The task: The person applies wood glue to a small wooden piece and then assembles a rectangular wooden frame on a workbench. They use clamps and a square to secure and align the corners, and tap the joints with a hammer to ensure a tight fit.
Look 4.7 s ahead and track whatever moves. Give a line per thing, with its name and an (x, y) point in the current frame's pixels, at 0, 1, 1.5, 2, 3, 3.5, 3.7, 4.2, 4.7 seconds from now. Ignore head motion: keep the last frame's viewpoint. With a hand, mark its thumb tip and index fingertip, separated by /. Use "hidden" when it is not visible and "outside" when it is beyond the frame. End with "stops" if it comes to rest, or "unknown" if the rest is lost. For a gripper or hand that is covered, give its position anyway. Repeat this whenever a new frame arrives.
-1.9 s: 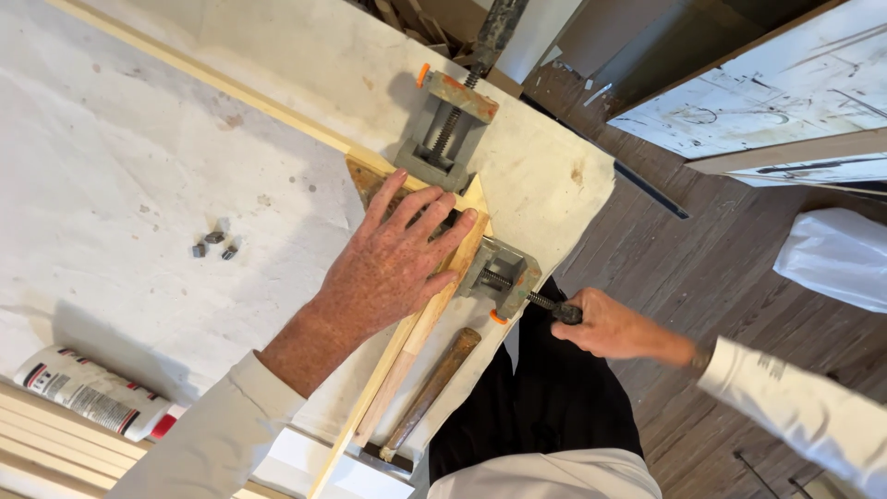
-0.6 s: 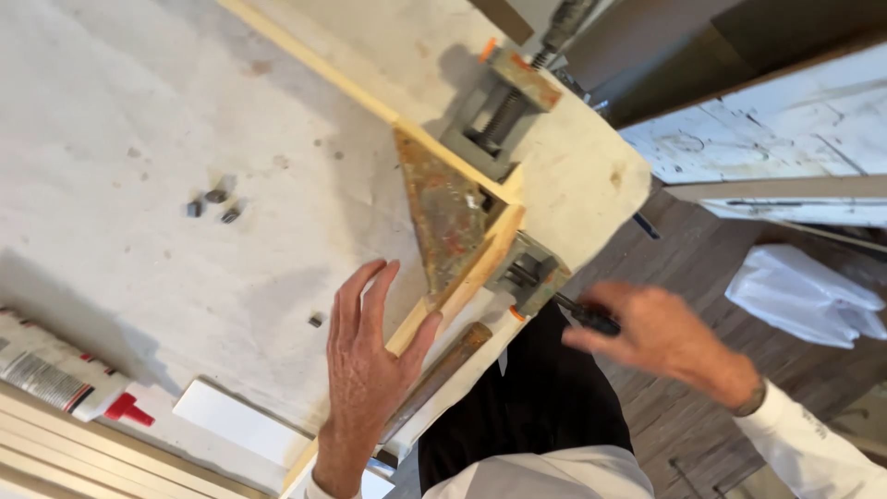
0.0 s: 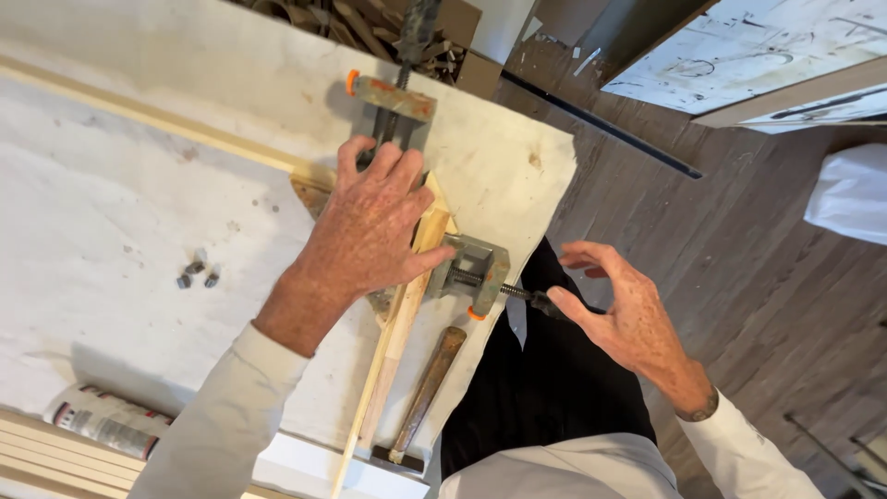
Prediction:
left hand: (452, 257)/(415, 198) (426, 211)/(439, 130) (516, 359)/(436, 276) (377, 255)/(335, 246) (502, 413)/(472, 348) (493, 348)/(489, 322) (511, 385)/(561, 316) (410, 278)/(358, 226) (413, 275)/(401, 207)
right hand: (555, 289)/(561, 252) (552, 315)/(568, 262) (705, 331)/(594, 273) (609, 280)/(566, 263) (681, 422)/(531, 366) outside/(463, 391) (506, 300)/(502, 261) (430, 280)/(462, 183) (419, 294)/(449, 190)

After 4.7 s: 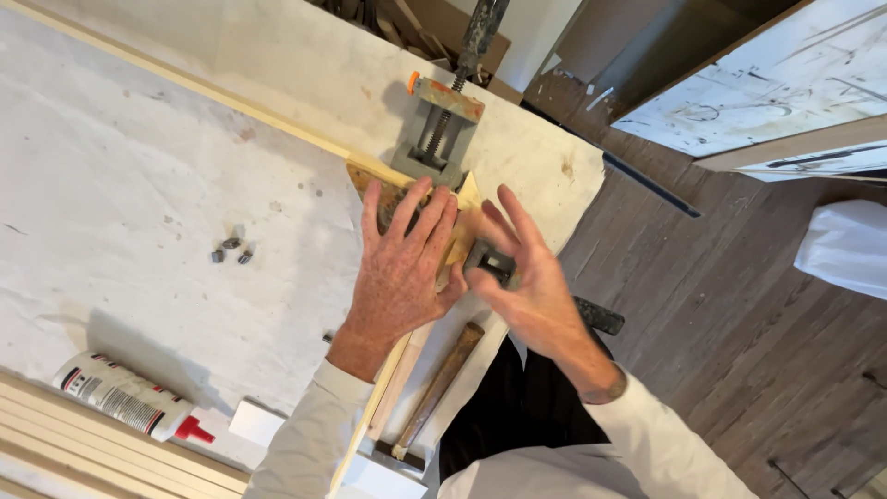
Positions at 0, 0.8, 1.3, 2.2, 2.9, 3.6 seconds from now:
left hand: (455, 264)/(456, 198) (410, 325)/(372, 284) (334, 180)/(347, 183) (342, 181)/(334, 174) (464, 262)/(453, 214) (491, 263)/(461, 209)
right hand: (467, 278)/(502, 186) (602, 275)/(611, 289) (446, 213)/(460, 210) (455, 207)/(466, 207) (512, 166)/(533, 169) (516, 151)/(507, 138)

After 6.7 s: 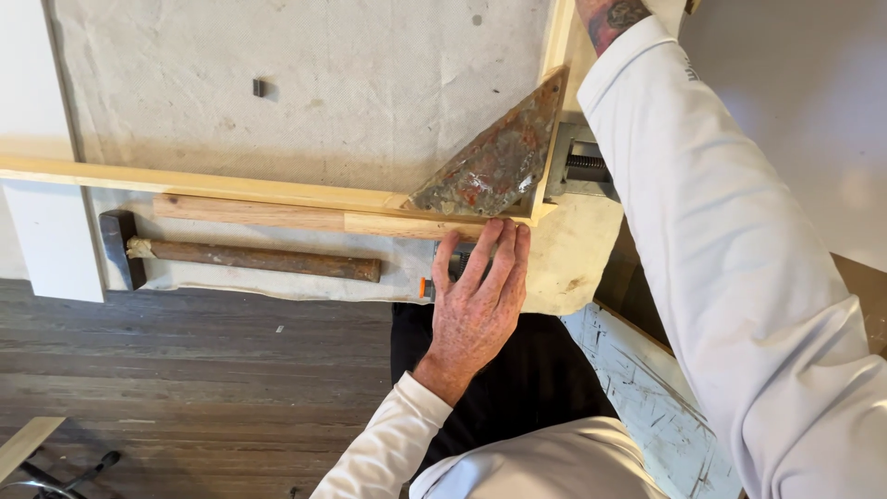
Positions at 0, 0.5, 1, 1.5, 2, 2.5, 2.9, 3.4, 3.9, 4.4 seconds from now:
clamp screw with black handle: (698, 171) (698, 171) (698, 171) (660, 169) (663, 169) (661, 172) (664, 178) (703, 190) stops
left hand: (510, 264)/(525, 232) (510, 262)/(535, 222) (511, 266)/(530, 225) (513, 262)/(524, 223) (512, 290)/(525, 240) (477, 376)/(484, 357) (485, 343)/(457, 370) (484, 344)/(453, 368) (491, 349)/(474, 370) (488, 352)/(475, 354)

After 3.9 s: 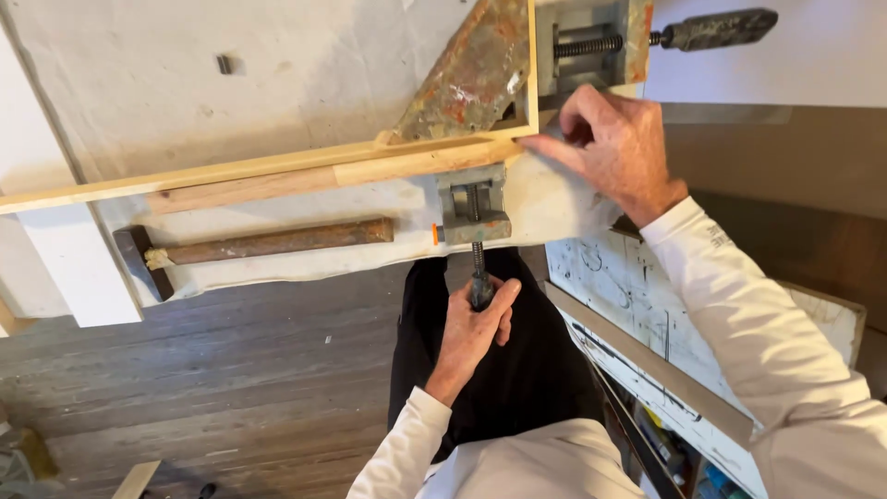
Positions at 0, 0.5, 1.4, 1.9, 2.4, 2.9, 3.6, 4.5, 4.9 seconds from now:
wooden-handled hammer: (261, 244) (261, 244) (261, 244) (261, 244) (261, 244) (261, 244) (261, 244) (261, 244) (191, 325)
clamp screw with black handle: (480, 287) (482, 291) (478, 315) stops
small stack of metal V-nails: (223, 64) (223, 64) (242, 50) (307, 207) outside outside hidden (227, 82) (227, 82)
single metal V-nail: hidden hidden hidden hidden hidden hidden (402, 350) (342, 396) (325, 409)
left hand: (520, 282)/(508, 308) (517, 285)/(505, 292) (232, 76)/(231, 57) (281, 235)/(299, 198) outside outside (253, 74)/(244, 81) (254, 385)/(253, 386) (324, 412)/(326, 409)
right hand: (528, 141)/(572, 133) (606, 127)/(643, 98) (530, 396)/(528, 416) (486, 436)/(486, 446) outside outside (419, 362)/(430, 398) (282, 285)/(257, 242) (264, 337)/(272, 300)

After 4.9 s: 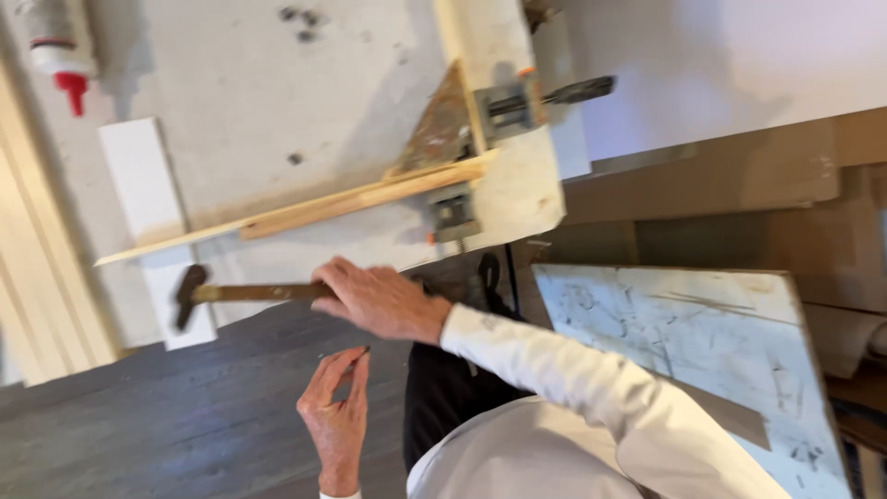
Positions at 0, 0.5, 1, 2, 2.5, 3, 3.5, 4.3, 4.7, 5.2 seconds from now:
wooden-handled hammer: (277, 292) (555, 94) (581, 59) (498, 87) (479, 83) (485, 79) (485, 77) stops
single metal V-nail: (366, 349) (483, 186) hidden hidden (479, 152) stops
left hand: (366, 353)/(367, 348) (481, 192)/(482, 187) (420, 172)/(417, 175) (480, 159)/(477, 159) (478, 155)/(473, 158) (475, 156)/(471, 155) (468, 148)/(469, 151) stops
right hand: (322, 302)/(326, 280) (534, 175)/(551, 160) (587, 112)/(596, 98) (506, 151)/(525, 144) (481, 144)/(501, 131) stops

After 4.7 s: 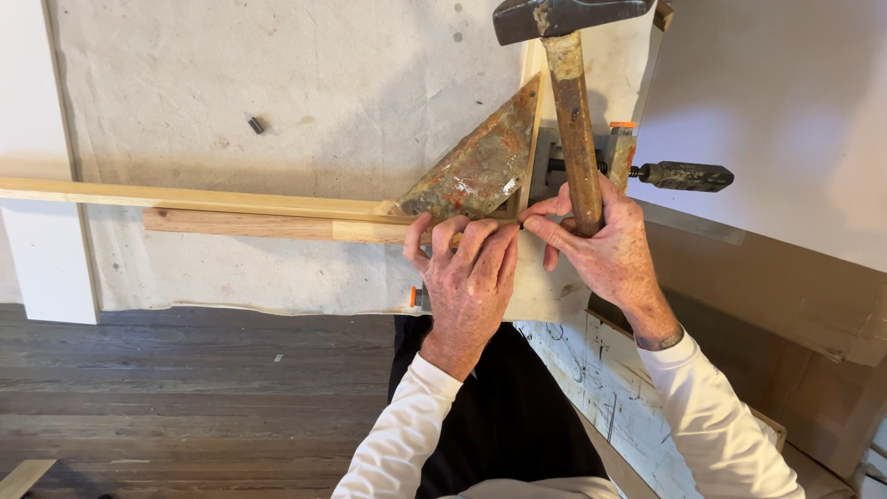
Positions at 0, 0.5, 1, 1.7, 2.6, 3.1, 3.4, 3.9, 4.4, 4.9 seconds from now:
wooden-handled hammer: (572, 114) (572, 109) (662, 170) (615, 315) (603, 307) (628, 330) (635, 309) (580, 302) (663, 307) (615, 291)
left hand: (509, 225)/(512, 232) (507, 227)/(510, 232) (503, 230)/(510, 236) (506, 236)/(511, 246) (502, 235)/(505, 245) (508, 246)/(498, 224) (510, 242)/(495, 161) (508, 241)/(495, 164) (509, 235)/(496, 158) (514, 234)/(500, 157)
right hand: (530, 222)/(562, 212) (530, 222)/(561, 212) (630, 264)/(621, 247) (636, 418)/(635, 374) (618, 401)/(614, 357) (653, 427)/(643, 390) (639, 413)/(635, 376) (616, 395)/(610, 373) (652, 417)/(642, 392) (630, 392)/(623, 368)

